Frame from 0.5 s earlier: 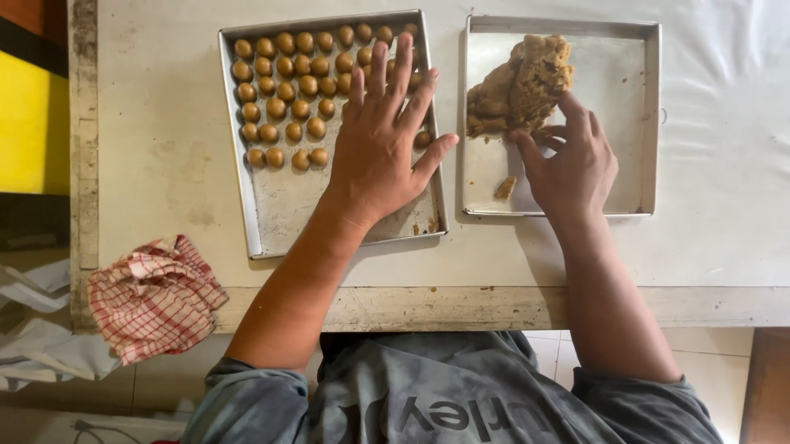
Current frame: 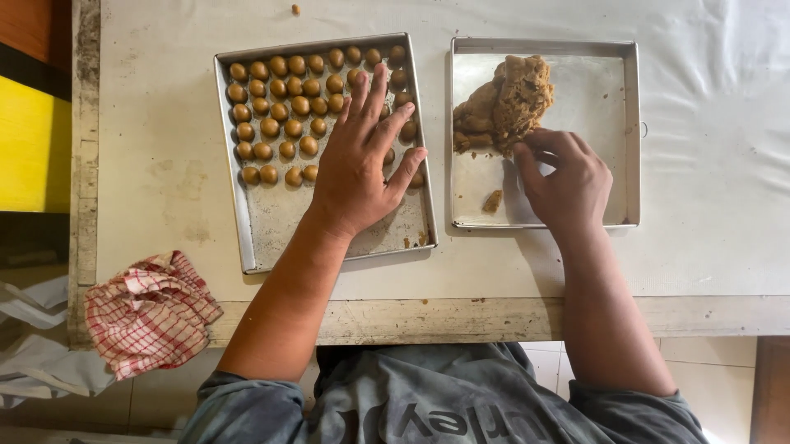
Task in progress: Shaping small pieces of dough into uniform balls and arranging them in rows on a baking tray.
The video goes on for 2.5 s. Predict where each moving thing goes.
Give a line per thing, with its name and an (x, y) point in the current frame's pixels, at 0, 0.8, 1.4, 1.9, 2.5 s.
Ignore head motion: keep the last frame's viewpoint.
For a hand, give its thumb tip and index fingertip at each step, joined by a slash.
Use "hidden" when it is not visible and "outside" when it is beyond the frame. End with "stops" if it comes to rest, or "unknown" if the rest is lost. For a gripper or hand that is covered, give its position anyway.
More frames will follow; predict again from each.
left hand: (426, 151)/(413, 106) (430, 155)/(420, 116) (431, 159)/(424, 128) stops
right hand: (526, 145)/(527, 143) (518, 160)/(522, 161) (506, 160)/(504, 152) (507, 161)/(511, 165) (529, 162)/(523, 149)

